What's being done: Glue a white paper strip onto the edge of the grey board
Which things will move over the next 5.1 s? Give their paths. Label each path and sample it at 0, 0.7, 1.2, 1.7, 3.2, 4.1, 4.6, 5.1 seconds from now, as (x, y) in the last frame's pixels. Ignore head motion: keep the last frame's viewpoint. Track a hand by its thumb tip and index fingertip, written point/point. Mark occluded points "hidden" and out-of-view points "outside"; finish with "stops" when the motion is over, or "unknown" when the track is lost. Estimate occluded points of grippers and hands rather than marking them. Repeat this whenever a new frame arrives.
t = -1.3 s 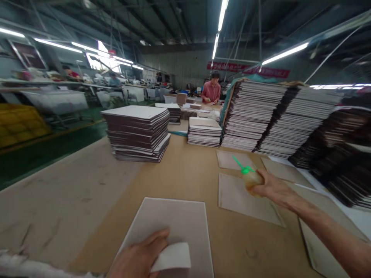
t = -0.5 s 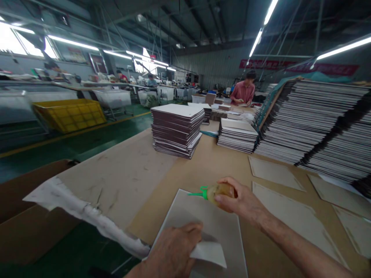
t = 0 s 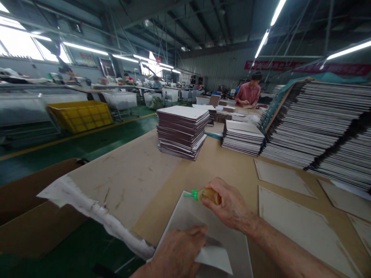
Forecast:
glue bottle with green nozzle: (209, 197) (202, 194) (205, 191) (205, 189) (272, 206) (261, 197) (268, 175) (242, 170)
bunch of white paper strips: (211, 258) (211, 257) (211, 256) (211, 256) (208, 254) (209, 255) (197, 232) (185, 207)
left hand: (194, 265)/(207, 256) (194, 265)/(208, 255) (194, 264)/(208, 253) (194, 266)/(207, 252) (189, 260)/(205, 246) (190, 260)/(207, 248) unknown
right hand: (204, 199)/(206, 194) (198, 196)/(204, 196) (201, 195)/(207, 193) (198, 196)/(204, 190) (266, 208)/(278, 209) (257, 185)/(251, 188) (269, 174)/(266, 175) (241, 163)/(243, 165)

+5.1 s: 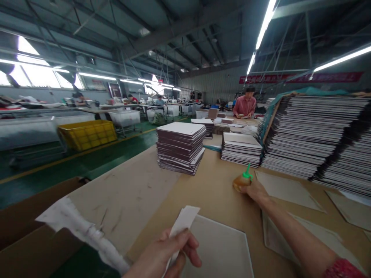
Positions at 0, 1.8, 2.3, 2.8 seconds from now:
glue bottle with green nozzle: (242, 183) (250, 187) stops
bunch of white paper strips: (181, 227) hidden outside outside

